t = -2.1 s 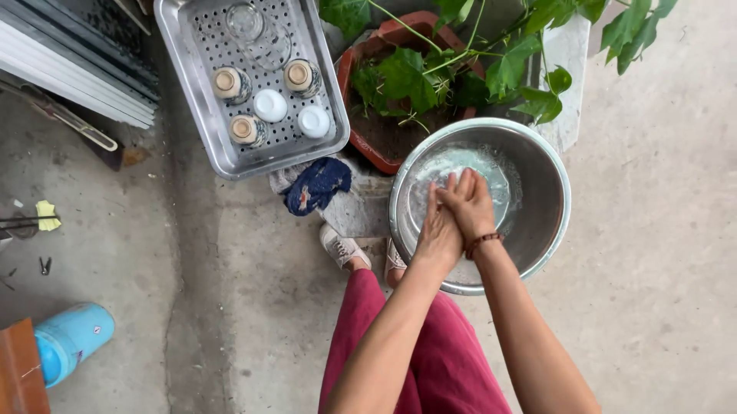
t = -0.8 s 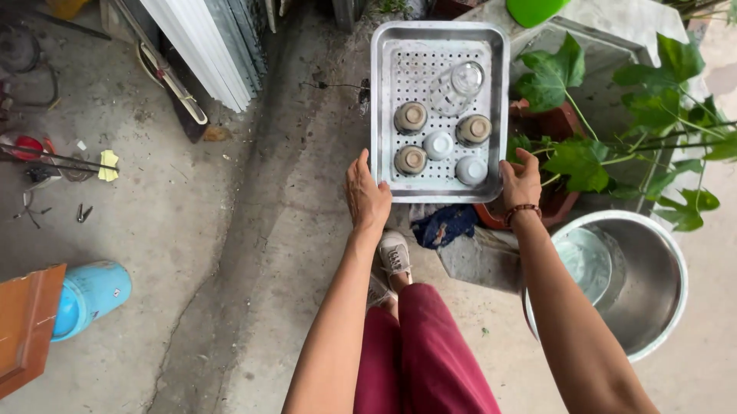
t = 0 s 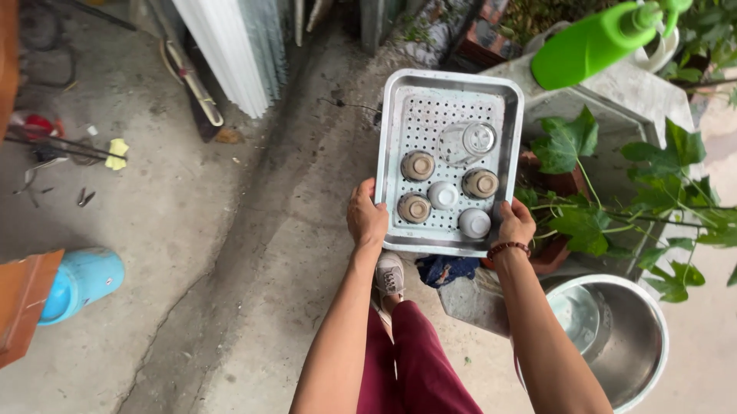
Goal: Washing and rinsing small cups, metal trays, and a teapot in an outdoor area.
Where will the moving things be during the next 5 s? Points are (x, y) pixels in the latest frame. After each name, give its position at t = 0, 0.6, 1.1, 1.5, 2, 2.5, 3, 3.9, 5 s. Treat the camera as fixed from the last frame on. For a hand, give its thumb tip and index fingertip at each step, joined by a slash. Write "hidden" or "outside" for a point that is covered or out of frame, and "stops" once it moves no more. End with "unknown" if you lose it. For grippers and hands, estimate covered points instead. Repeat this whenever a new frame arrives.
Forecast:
perforated metal tray with cups: (449, 162) (351, 183) (255, 194) (215, 189) (87, 202) outside outside outside outside
left hand: (381, 204)/(374, 181) (295, 249)/(279, 229) (200, 275)/(182, 257) (158, 271)/(140, 253) (28, 283)/(11, 277) outside outside outside outside
right hand: (504, 201)/(506, 197) (437, 186)/(441, 180) (351, 180)/(356, 171) (315, 175)/(320, 168) (197, 178)/(197, 170) (81, 199)/(81, 195) outside outside outside

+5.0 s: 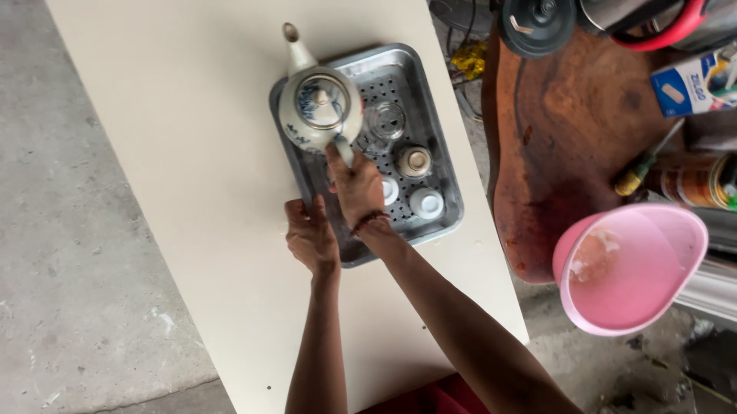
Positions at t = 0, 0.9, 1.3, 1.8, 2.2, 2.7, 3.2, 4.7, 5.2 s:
perforated metal tray with cups: (366, 154) (285, 155) stops
painted ceramic teapot: (320, 109) (362, 153) stops
pink plastic basin: (630, 269) (630, 269) (630, 269) (541, 214) (536, 200) (531, 148) (536, 142) (558, 222) (586, 259)
grey cleaning cloth: hidden hidden hidden hidden (557, 178) (523, 170) (504, 167) (593, 239) (573, 240)
left hand: (317, 196)/(311, 212) (291, 254)/(259, 235) (415, 267)/(419, 240) (472, 260)/(476, 235) (436, 237)/(407, 228) (425, 210)/(393, 197) (426, 209)/(391, 199) (448, 251)/(433, 235) (497, 249)/(473, 227)
right hand: (328, 146)/(331, 169) (361, 222)/(371, 201) (519, 234)/(544, 224) (521, 250)/(531, 251) (500, 239)/(502, 231) (519, 188)/(535, 163) (508, 182)/(509, 154) (621, 219)/(592, 213) (588, 224)/(575, 217)

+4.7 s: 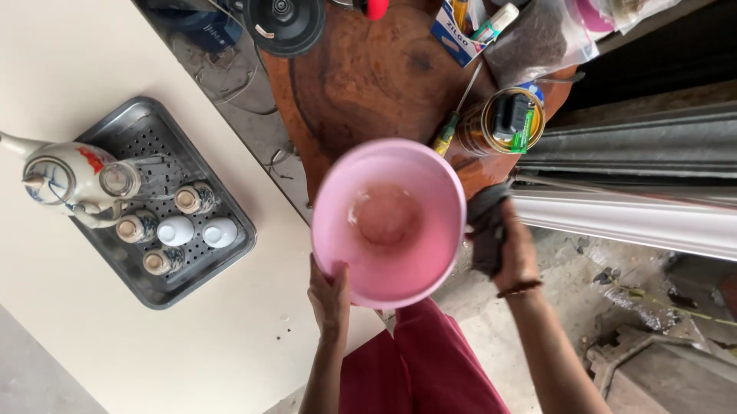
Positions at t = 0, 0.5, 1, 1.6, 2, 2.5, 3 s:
perforated metal tray with cups: (152, 204) (152, 204) (152, 204) (207, 225) (234, 219) (235, 199) (214, 96)
painted ceramic teapot: (67, 177) (67, 177) (67, 177) (67, 177) (67, 177) (84, 154) (101, 19)
pink plastic basin: (389, 223) (432, 260) (408, 353) stops
grey cleaning cloth: (487, 228) (451, 235) (300, 175) (335, 281) (359, 237) (354, 220) (322, 156)
left hand: (344, 266)/(330, 251) (391, 256)/(371, 235) (291, 291)/(274, 265) (189, 306)/(168, 291) (194, 299)/(184, 291) (201, 273)/(192, 266) (191, 228)/(177, 216)
right hand: (508, 202)/(485, 200) (458, 215)/(453, 209) (309, 186)/(303, 153) (343, 285)/(330, 271) (356, 237)/(362, 218) (324, 210)/(338, 193) (299, 133)/(307, 121)

